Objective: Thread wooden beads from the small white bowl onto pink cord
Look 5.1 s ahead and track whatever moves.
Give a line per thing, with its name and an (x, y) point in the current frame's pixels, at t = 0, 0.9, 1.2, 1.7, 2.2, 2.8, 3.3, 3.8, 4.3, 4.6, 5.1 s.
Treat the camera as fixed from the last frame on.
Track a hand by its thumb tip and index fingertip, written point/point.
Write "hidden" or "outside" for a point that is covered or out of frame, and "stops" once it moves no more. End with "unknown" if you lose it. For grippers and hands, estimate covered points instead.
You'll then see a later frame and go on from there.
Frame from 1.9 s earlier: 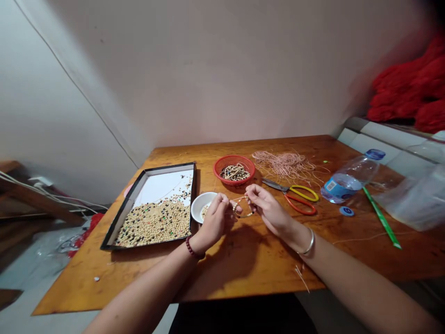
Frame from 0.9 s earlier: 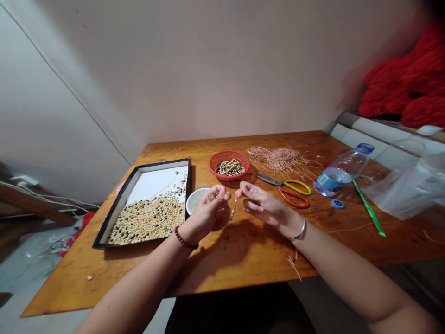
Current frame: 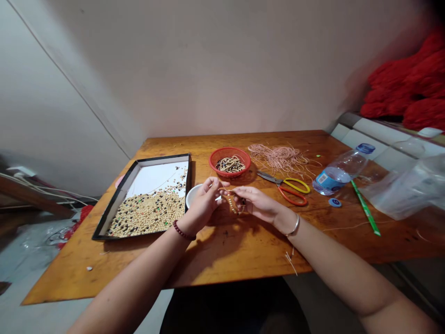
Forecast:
wooden bead bracelet on pink cord: (232, 201) (241, 202) (240, 203) (239, 204) (240, 205) (240, 206) (239, 202) stops
left hand: (221, 180)/(221, 186) (233, 192)/(226, 182) (235, 196)/(226, 187) (234, 195)/(221, 196) (233, 194)/(221, 195) (234, 192)/(221, 194) (232, 192)/(225, 192) (237, 197)/(234, 198) (233, 196)/(236, 195) (231, 198)/(231, 197) (232, 196)/(231, 198)
right hand: (233, 193)/(232, 195) (236, 186)/(236, 195) (233, 191)/(240, 199) stops

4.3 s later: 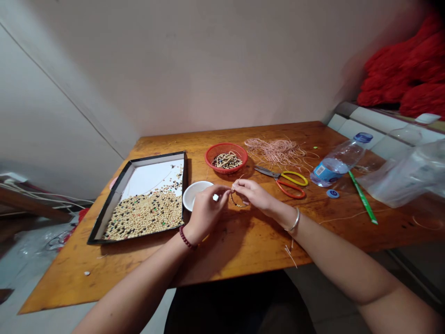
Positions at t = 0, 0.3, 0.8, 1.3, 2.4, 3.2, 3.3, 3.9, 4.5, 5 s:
wooden bead bracelet on pink cord: (238, 199) (236, 198) (237, 198) (237, 195) (232, 191) (238, 196) (237, 196) (232, 192) stops
left hand: (230, 192)/(233, 191) (228, 194)/(228, 194) (229, 193)/(228, 195) (228, 193)/(228, 194) (227, 191)/(226, 193) (236, 198)/(235, 195) (234, 195)/(232, 197) (223, 184)/(225, 183) (223, 184)/(225, 186) (225, 185)/(225, 189)
right hand: (231, 185)/(235, 193) (230, 186)/(235, 195) (232, 184)/(236, 195) (234, 180)/(235, 192) (237, 177)/(235, 190) (239, 179)/(246, 186) (240, 176)/(245, 185) (235, 178)/(233, 191) (238, 174)/(245, 189) (236, 182)/(236, 189)

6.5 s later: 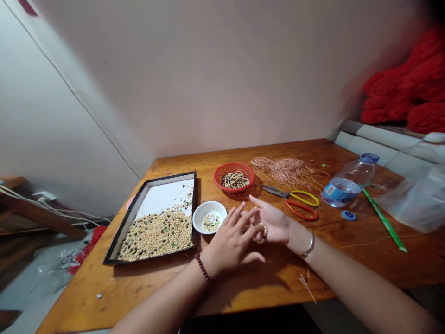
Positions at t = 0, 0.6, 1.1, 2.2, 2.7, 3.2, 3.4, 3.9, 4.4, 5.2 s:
wooden bead bracelet on pink cord: (259, 232) (255, 223) (255, 230) (245, 210) (247, 202) (256, 200) (253, 204) (257, 206) (251, 197) (239, 165)
left hand: (266, 261)/(263, 228) (242, 221)/(245, 215) (244, 222)/(245, 218) (240, 211)/(241, 211) (236, 212)/(236, 216) (232, 210)/(231, 208) (234, 212)/(232, 209) (256, 239)/(247, 241) (261, 250)/(250, 248) (257, 246)/(249, 244)
right hand: (246, 198)/(238, 211) (251, 195)/(240, 197) (241, 211)/(234, 214) (248, 196)/(245, 200) (255, 188)/(254, 192) (257, 187)/(256, 190) (255, 189)/(253, 191) (251, 191)/(248, 196) (253, 179)/(246, 183) (244, 159)/(240, 160)

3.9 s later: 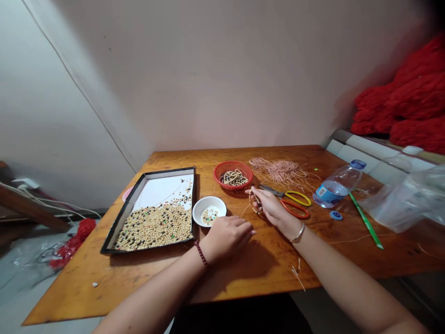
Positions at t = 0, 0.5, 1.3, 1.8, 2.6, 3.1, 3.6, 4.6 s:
wooden bead bracelet on pink cord: (255, 202) (250, 193) (240, 163) (231, 173) hidden hidden hidden hidden
left hand: (254, 232)/(245, 233) (259, 242)/(248, 240) (255, 239)/(246, 238) (252, 238)/(246, 238) (256, 242)/(247, 239) (257, 245)/(248, 242) (256, 242)/(247, 241) (257, 238)/(248, 238)
right hand: (250, 188)/(247, 192) (253, 176)/(246, 180) (244, 157)/(240, 158) (234, 165)/(233, 165) (253, 205)/(250, 203) (247, 199)/(248, 199) (287, 183)/(287, 182) (356, 242)/(352, 228)

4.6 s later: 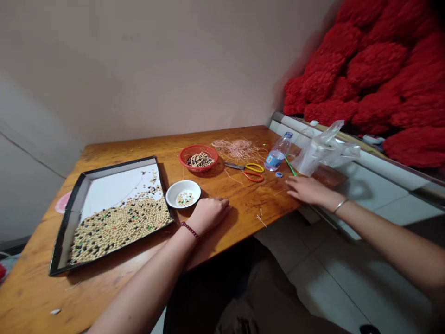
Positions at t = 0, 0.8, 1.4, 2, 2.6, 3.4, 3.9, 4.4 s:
long strand of pink cord: (296, 186) (280, 196) (254, 196) (269, 196) (268, 198) (244, 176) (266, 182) (269, 194)
left hand: (230, 206)/(222, 209) (229, 207)/(222, 210) (229, 202)/(229, 198) (233, 207)/(229, 207) (231, 206)/(226, 207) (176, 162)/(182, 167) (187, 207)/(182, 213) (192, 222)/(186, 227)
right hand: (290, 190)/(287, 183) (275, 201)/(276, 204) (236, 200)/(234, 199) (240, 205)/(238, 203) (243, 207)/(241, 206) (312, 188)/(308, 187) (348, 162)/(349, 161) unknown

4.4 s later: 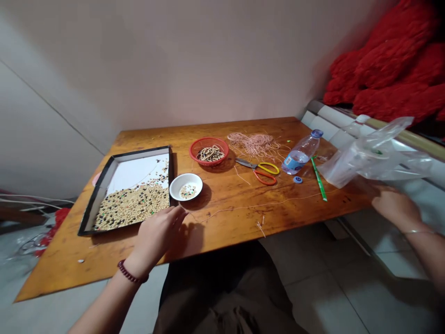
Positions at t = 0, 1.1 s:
left hand: (186, 217)/(181, 220) (191, 181)/(183, 183)

